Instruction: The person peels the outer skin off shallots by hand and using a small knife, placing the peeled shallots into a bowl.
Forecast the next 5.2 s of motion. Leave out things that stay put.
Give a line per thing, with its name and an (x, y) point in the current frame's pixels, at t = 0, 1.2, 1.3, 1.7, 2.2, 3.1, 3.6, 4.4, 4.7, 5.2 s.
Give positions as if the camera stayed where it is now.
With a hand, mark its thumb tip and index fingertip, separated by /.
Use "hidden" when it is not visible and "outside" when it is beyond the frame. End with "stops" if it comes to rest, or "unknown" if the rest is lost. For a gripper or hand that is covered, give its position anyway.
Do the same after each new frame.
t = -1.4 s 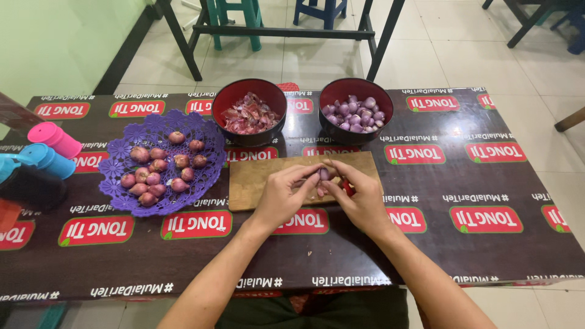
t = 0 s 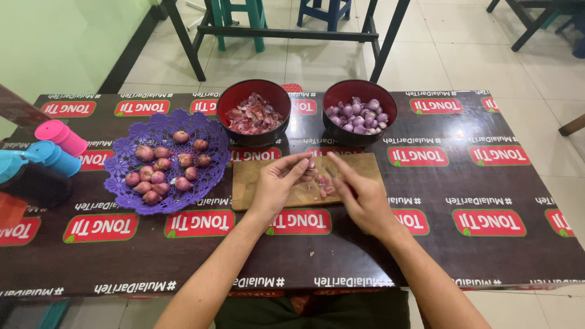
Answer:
small red-handled knife: (340, 175) (330, 180) (329, 180) (327, 179) (329, 179) (335, 173) (327, 154) (278, 106) (296, 138) (354, 143)
small purple shallot: (310, 163) (312, 166) (312, 166) (314, 166) (317, 167) (307, 160) (299, 160) (260, 137) (272, 139) (325, 146)
left hand: (308, 162)/(309, 152) (313, 169)/(314, 158) (313, 169)/(314, 158) (314, 168)/(316, 159) (316, 169)/(317, 159) (307, 161)/(307, 156) (295, 157)/(302, 151) (256, 134)/(256, 136) (265, 136)/(267, 137) (299, 158)/(286, 160)
right hand: (336, 181)/(327, 151) (328, 185)/(317, 163) (327, 184)/(317, 163) (327, 186)/(320, 165) (326, 185)/(320, 167) (334, 176)/(326, 158) (328, 154)/(316, 134) (267, 114)/(272, 117) (271, 146)/(269, 134) (331, 147)/(325, 136)

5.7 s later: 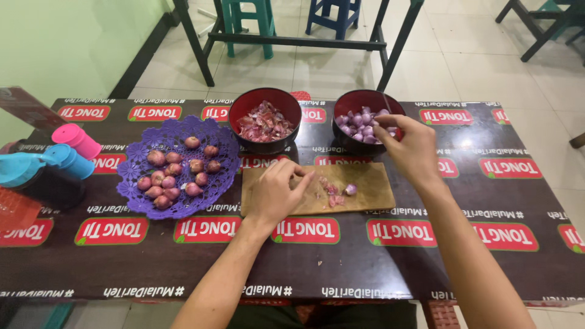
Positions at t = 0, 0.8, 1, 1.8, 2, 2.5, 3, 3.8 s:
small red-handled knife: (394, 123) (366, 178) (363, 174) (365, 174) (362, 170) (355, 182) (355, 183) (329, 187)
round purple shallot: (350, 189) (348, 180) (337, 176) (340, 171) (340, 172) (327, 188) (304, 166) (313, 170)
left hand: (314, 176)/(301, 178) (326, 194)/(327, 175) (331, 191)/(325, 164) (307, 186)/(308, 183) (309, 188)/(311, 174) (331, 198)/(329, 182) (311, 175)/(306, 150) (324, 183)/(314, 161)
right hand: (371, 127)/(377, 118) (348, 184)/(347, 176) (341, 178)/(336, 168) (348, 169)/(341, 164) (352, 171)/(342, 169) (335, 184)/(328, 173) (356, 171)/(344, 158) (333, 190)/(322, 164)

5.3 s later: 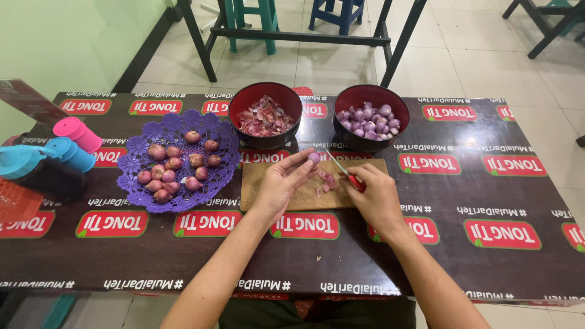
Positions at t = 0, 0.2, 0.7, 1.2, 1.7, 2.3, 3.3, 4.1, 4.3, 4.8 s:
small red-handled knife: (348, 175) (349, 174) (333, 180) (330, 179) (332, 179) (332, 180) (334, 179) stops
right hand: (343, 182)/(345, 173) (344, 177)/(345, 167) (333, 182)/(324, 158) (330, 186)/(318, 162) (333, 184)/(324, 155) (331, 186)/(320, 163) (333, 183)/(322, 160) (338, 180)/(330, 152) (332, 182)/(322, 156) (336, 180)/(323, 156)

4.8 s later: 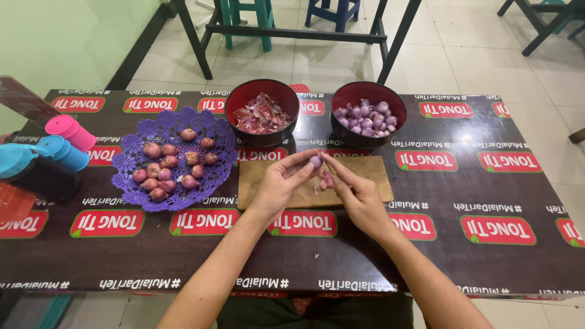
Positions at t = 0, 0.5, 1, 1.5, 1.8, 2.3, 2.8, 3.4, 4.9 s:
small red-handled knife: (335, 175) (335, 175) (339, 172) (340, 172) (346, 170) (349, 178) (344, 176) (332, 175) (327, 178)
round purple shallot: (315, 162) (315, 160) (316, 160) (296, 154) (301, 155) (300, 153) (304, 155) (314, 159) (313, 164)
left hand: (316, 164)/(317, 148) (312, 162)/(317, 150) (311, 160)/(318, 151) (289, 148)/(303, 151) (299, 152)/(302, 147) (304, 156)/(299, 147) (308, 161)/(304, 147) (316, 165)/(312, 147) (318, 168)/(315, 153)
right hand: (333, 177)/(320, 154) (336, 179)/(324, 156) (340, 176)/(329, 153) (344, 173)/(330, 150) (347, 168)/(335, 164) (335, 182)/(338, 177) (335, 182)/(336, 174) (336, 180)/(324, 158) (326, 185)/(320, 163)

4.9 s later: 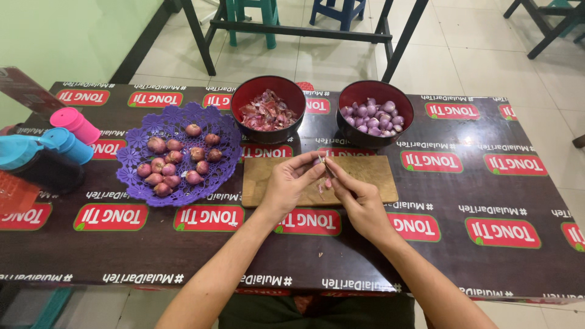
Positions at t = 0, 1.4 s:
small red-handled knife: (334, 176) (344, 162)
round purple shallot: (319, 162) (310, 148)
left hand: (324, 166)/(322, 152) (318, 155)/(308, 142)
right hand: (333, 183)/(327, 161) (343, 173)/(331, 157)

